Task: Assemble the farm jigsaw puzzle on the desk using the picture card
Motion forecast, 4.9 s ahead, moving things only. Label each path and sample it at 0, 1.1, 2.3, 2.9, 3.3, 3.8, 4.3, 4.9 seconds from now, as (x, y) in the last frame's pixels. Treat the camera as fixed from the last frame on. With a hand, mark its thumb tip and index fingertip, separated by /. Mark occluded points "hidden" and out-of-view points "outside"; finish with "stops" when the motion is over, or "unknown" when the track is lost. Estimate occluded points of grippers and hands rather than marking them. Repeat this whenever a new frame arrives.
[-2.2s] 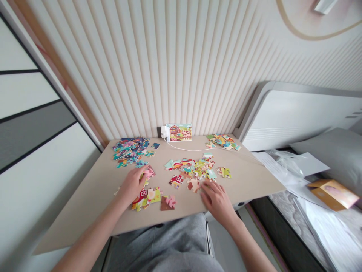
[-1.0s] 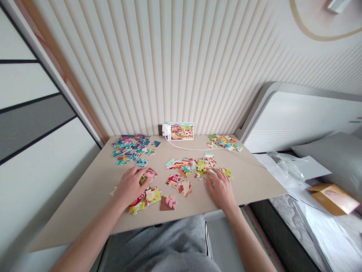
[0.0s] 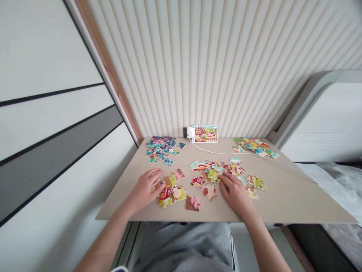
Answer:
left hand: (162, 184)/(164, 172) (148, 189)/(142, 178) (150, 191)/(147, 182) (149, 191)/(147, 181) (150, 190)/(148, 181) stops
right hand: (223, 183)/(218, 177) (222, 184)/(218, 177) (220, 186)/(212, 182) (220, 187)/(213, 182) (212, 200)/(208, 188) (215, 197)/(207, 187) (216, 194)/(208, 191) (200, 171)/(196, 167)

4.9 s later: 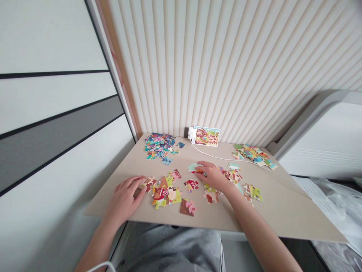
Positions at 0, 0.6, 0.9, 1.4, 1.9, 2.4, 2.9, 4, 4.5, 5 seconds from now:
mint green puzzle piece: (192, 168) (192, 169) (194, 169) (192, 169) (191, 170) (194, 167) (199, 165) (220, 167) (216, 162) (185, 182)
left hand: (145, 189)/(146, 179) (145, 188)/(146, 179) (145, 188)/(146, 179) (145, 189)/(146, 179) (145, 188)/(146, 179) (145, 188)/(146, 179) (144, 188)/(146, 179) (145, 188)/(146, 179) (144, 188)/(144, 178) (140, 185)/(139, 177)
right hand: (199, 174)/(194, 170) (196, 175)/(194, 161) (199, 173)/(195, 164) (196, 172)/(194, 165) (195, 176)/(192, 165) (197, 173)/(194, 161) (203, 166)/(200, 165) (223, 168)/(222, 164) (222, 162)/(222, 155) (193, 179)/(189, 177)

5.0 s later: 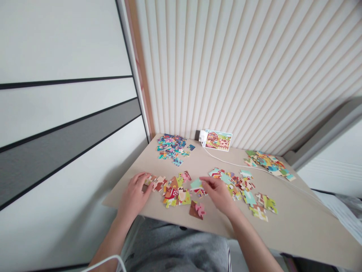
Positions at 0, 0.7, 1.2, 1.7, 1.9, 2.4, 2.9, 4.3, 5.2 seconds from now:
peach puzzle piece with brown patch: hidden hidden (225, 203) (224, 207) (218, 206) (204, 201) (205, 200) hidden hidden
mint green puzzle piece: (196, 184) (166, 187) (164, 184) stops
lime green patterned puzzle piece: hidden hidden hidden (225, 191) (225, 191) (225, 191) (223, 191) (228, 212) (200, 190)
left hand: (152, 183)/(152, 175) (160, 195)/(166, 184) (164, 195)/(172, 185) (184, 201)/(189, 189) (183, 202)/(189, 189) (179, 195)/(183, 184) (183, 203)/(189, 197) (189, 217)/(197, 208) (195, 204)/(200, 198)
right hand: (204, 182)/(200, 180) (205, 207)/(199, 201) (228, 221)/(223, 209) (229, 220)/(225, 217) (224, 219)/(218, 211) (219, 214)/(211, 204) (228, 200)/(225, 191) (233, 224)/(232, 212) (212, 194)/(209, 186)

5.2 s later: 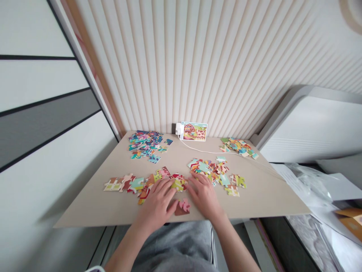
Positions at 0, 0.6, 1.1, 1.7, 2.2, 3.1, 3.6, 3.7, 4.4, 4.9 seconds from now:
lime green puzzle piece: hidden (198, 177) (194, 188) (189, 193) stops
mint and red puzzle piece: hidden hidden hidden hidden hidden (211, 171) (185, 153) (184, 154) (180, 156) (180, 156)
left hand: (174, 198)/(179, 191) (176, 199)/(181, 185) (178, 200)/(181, 183) (178, 202)/(188, 190) (179, 203)/(186, 190) (179, 203)/(186, 190) (178, 203)/(184, 190) (178, 203)/(184, 190) (178, 202)/(184, 186) (176, 199)/(179, 185)
right hand: (190, 185)/(188, 177) (202, 180)/(200, 175) (202, 182)/(198, 179) (205, 181)/(203, 173) (207, 181)/(203, 174) (207, 174)/(209, 164) (184, 152)/(186, 150) (182, 153)/(183, 150) (191, 166)/(192, 161) (177, 166)/(177, 160)

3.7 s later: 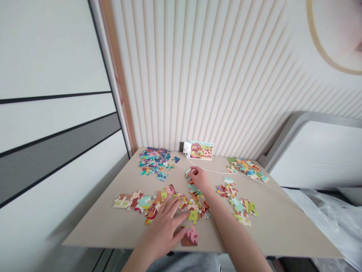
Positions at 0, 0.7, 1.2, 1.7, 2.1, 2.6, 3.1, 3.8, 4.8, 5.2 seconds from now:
orange and green puzzle piece: hidden hidden hidden hidden hidden hidden hidden hidden (233, 220) (225, 205)
left hand: (184, 228)/(191, 212) (184, 227)/(191, 208) (182, 222)/(186, 206) (171, 196)/(175, 189) (172, 182)/(171, 175) (179, 166)/(178, 161) (191, 210)/(198, 201) (191, 227)/(198, 217) (192, 239)/(199, 234) (194, 239)/(199, 237)
right hand: (189, 172)/(190, 169) (198, 186)/(199, 181) (184, 185)/(184, 179) (186, 186)/(185, 180) (188, 187)/(186, 181) (188, 187)/(187, 182) (216, 185)/(214, 181) (239, 202)/(234, 195) (242, 231)/(236, 221) (232, 212)/(228, 207)

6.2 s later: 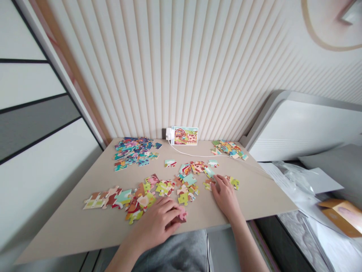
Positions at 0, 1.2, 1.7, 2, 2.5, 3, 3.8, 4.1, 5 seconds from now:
brown and yellow fence puzzle piece: hidden (227, 181) (227, 181) (227, 181) (225, 183) (230, 203) stops
yellow-green puzzle piece: (234, 182) (234, 184) (240, 181) (237, 182) (242, 182) stops
left hand: (178, 222)/(185, 217) (178, 222)/(184, 218) (177, 222)/(185, 217) (177, 222)/(185, 217) (178, 222)/(184, 218) (178, 222)/(185, 217) (179, 222)/(184, 218) (179, 216)/(182, 217) (164, 199)/(167, 192)
right hand: (214, 184)/(213, 176) (232, 187)/(236, 178) (239, 185)/(245, 180) (237, 185)/(242, 180) (229, 189)/(228, 185) (239, 210)/(230, 202) (239, 198)/(234, 192) (220, 172)/(216, 168) (218, 168)/(214, 165)

